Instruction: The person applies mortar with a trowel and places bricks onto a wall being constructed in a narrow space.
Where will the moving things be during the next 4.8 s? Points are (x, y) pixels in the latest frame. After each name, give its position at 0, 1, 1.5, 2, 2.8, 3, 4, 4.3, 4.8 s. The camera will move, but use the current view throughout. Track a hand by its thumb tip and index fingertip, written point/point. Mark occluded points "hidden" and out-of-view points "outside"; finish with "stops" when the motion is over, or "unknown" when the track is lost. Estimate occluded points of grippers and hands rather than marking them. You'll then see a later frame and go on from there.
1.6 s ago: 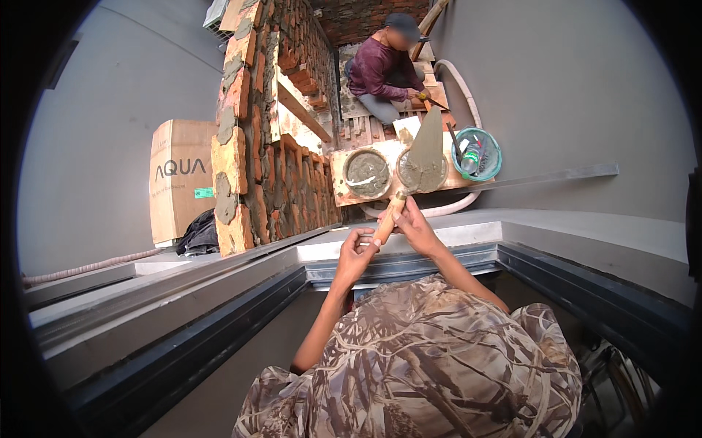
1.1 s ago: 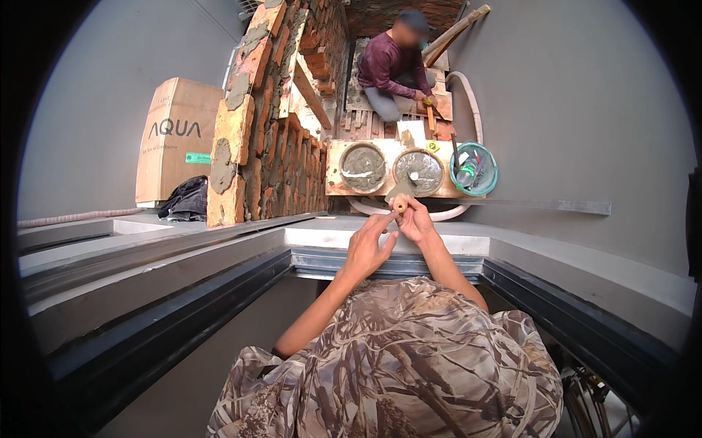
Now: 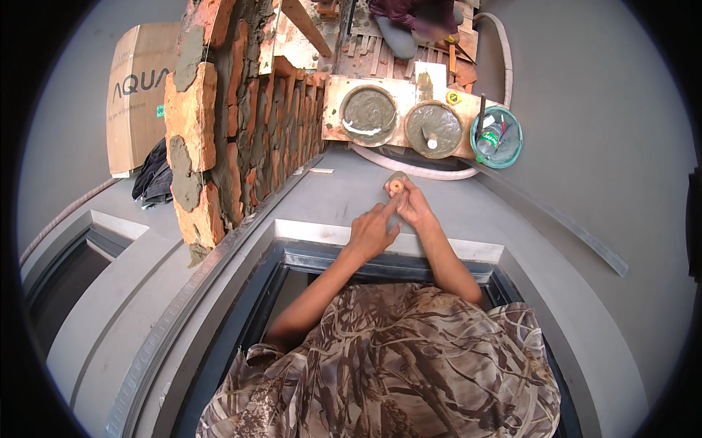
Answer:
trowel with orange-brown wooden handle: (397, 182) (398, 189) (405, 199) (410, 229) (391, 256) (393, 263) (475, 242) (511, 241) (516, 268)
left hand: (397, 227)/(399, 196) (396, 245)/(400, 215) (384, 265)/(381, 243) (377, 276)/(383, 258) (360, 291)/(392, 281) (358, 290)/(395, 293) (432, 313)/(438, 274) (442, 308)/(442, 285) (440, 326)/(443, 302)
right hand: (404, 177)/(392, 180) (404, 180)/(388, 182) (402, 205)/(384, 203) (393, 287)/(380, 256) (384, 317)/(385, 282) (382, 321)/(383, 287) (432, 294)/(449, 248) (464, 295)/(475, 260) (466, 329)/(471, 296)

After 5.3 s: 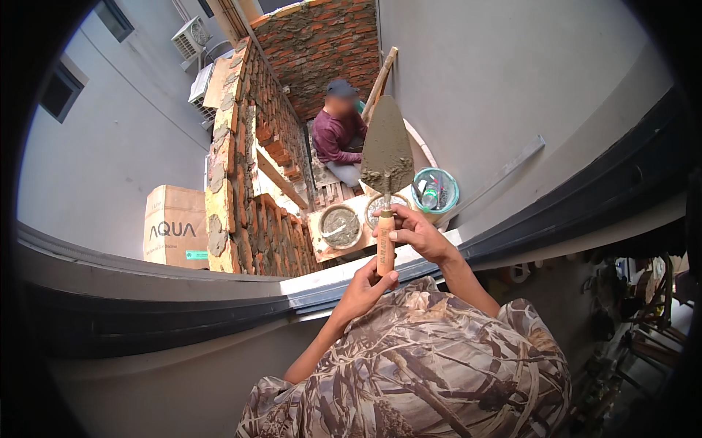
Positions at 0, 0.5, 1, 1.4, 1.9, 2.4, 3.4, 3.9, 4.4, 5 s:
trowel with orange-brown wooden handle: (387, 182) (386, 190) (356, 216) (356, 234) (397, 178) (397, 150) (403, 158) (400, 169) (388, 189) (362, 220)
left hand: (397, 273)/(397, 259) (400, 279)/(405, 264) (391, 259)/(416, 259) (350, 243)/(384, 250) (369, 252)/(400, 263) (369, 264)/(377, 292) (319, 280)/(331, 289) (298, 277)/(301, 283) (303, 273)/(302, 278) (310, 283)/(308, 290)
right hand: (391, 234)/(376, 213) (399, 228)/(380, 212) (382, 227)/(358, 232) (367, 225)/(354, 241) (396, 208)/(376, 202) (384, 189)/(386, 192) (389, 187)/(390, 190) (403, 188)/(402, 198) (389, 207)/(394, 215) (367, 235)/(370, 230)

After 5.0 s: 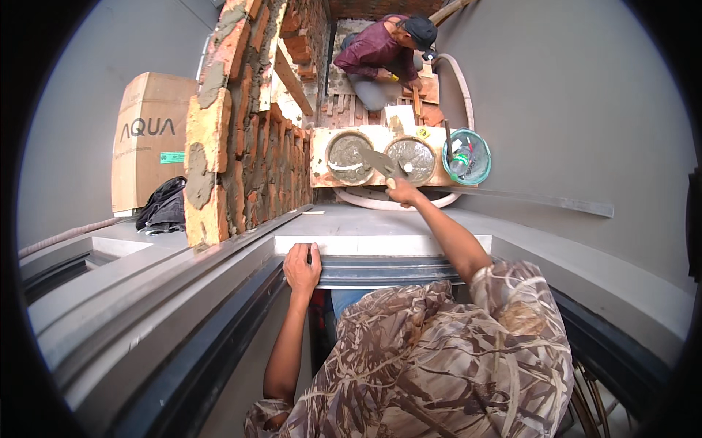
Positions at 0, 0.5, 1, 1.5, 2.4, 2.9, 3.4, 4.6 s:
trowel with orange-brown wooden handle: (388, 169) (373, 182) (369, 151) (362, 153) (377, 139) (356, 167) (378, 143) (369, 165)
left hand: (314, 245)/(309, 251) (312, 251)/(310, 258) stops
right hand: (389, 190)/(393, 183) (380, 200)/(385, 192) (372, 167)/(374, 156) (369, 170)/(368, 157) (383, 150)/(387, 145) (359, 176)/(366, 175) (385, 155)/(387, 153) (372, 172)/(378, 175)

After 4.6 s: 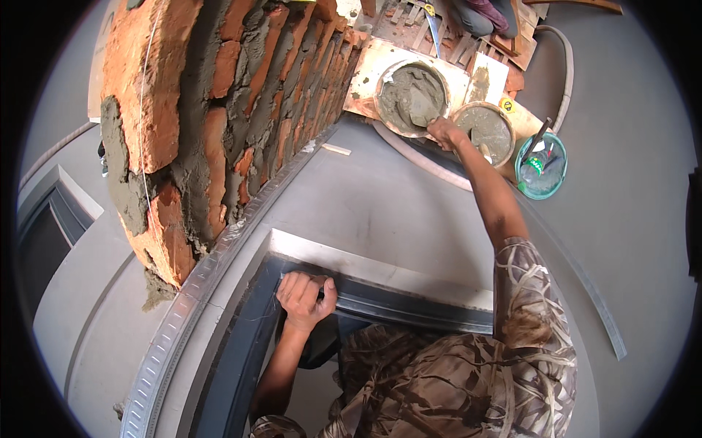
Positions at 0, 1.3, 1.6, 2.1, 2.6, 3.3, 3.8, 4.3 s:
trowel with orange-brown wooden handle: (426, 116) (424, 107) (418, 114) (410, 115) (426, 98) (405, 114) (418, 111) (425, 118)
right hand: (428, 127)/(433, 132) (440, 115)/(431, 125) (425, 114)/(428, 122) (424, 129)/(427, 128) (436, 120)/(437, 118) (413, 114)/(410, 123) (436, 118)/(428, 126) (437, 141)/(445, 134)

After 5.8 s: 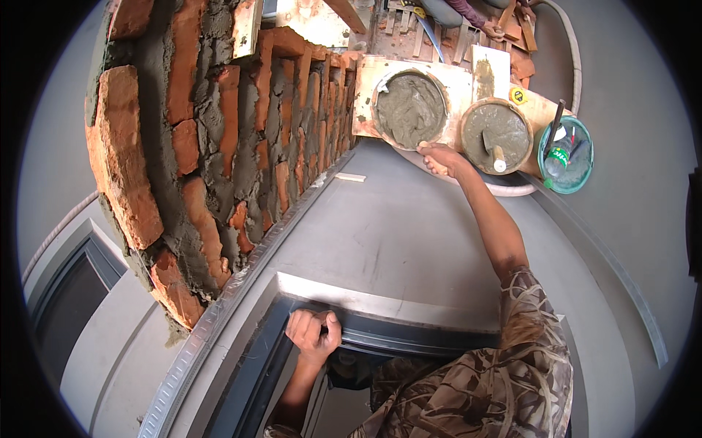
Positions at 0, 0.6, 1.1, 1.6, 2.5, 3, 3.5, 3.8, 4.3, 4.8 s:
trowel with orange-brown wooden handle: (415, 137) (443, 150) (408, 131) (418, 122) (414, 134) (427, 101) (421, 121) (434, 96) (421, 109) (393, 132)
right hand: (417, 149)/(421, 155) (457, 156)/(464, 153) (413, 141)/(417, 142) (436, 126)/(427, 132) (421, 142)/(423, 153) (433, 107)/(431, 118) (430, 138)/(430, 146) (436, 102)/(430, 109) (431, 119)/(429, 129) (402, 147)/(408, 138)

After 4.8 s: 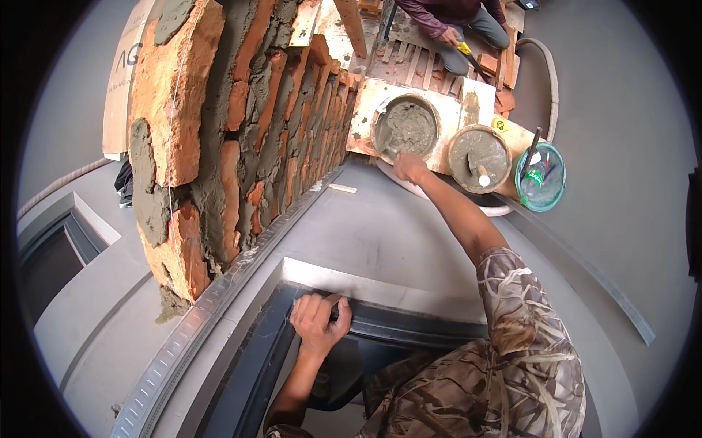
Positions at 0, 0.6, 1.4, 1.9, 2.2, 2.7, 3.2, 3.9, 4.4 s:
trowel with orange-brown wooden handle: (389, 149) (431, 180) (418, 190) (446, 227) (465, 292) (476, 430) outside outside outside
trowel with pale wooden handle: (478, 170) (478, 170) (472, 169) (506, 200) (537, 263) (525, 392) (517, 417) (514, 422) (513, 409)
left hand: (340, 298)/(336, 306) (357, 275)/(354, 274) (411, 236)/(406, 236) (432, 278)/(422, 278) (436, 339)/(425, 333) outside/(433, 433) outside outside outside
right hand: (396, 162)/(402, 156) (425, 208)/(425, 209) (472, 167)/(479, 169) (518, 219)/(505, 226) (501, 328)/(512, 310) (489, 416)/(525, 402) (484, 432)/(520, 415) (481, 435)/(519, 418) (480, 427)/(516, 410)

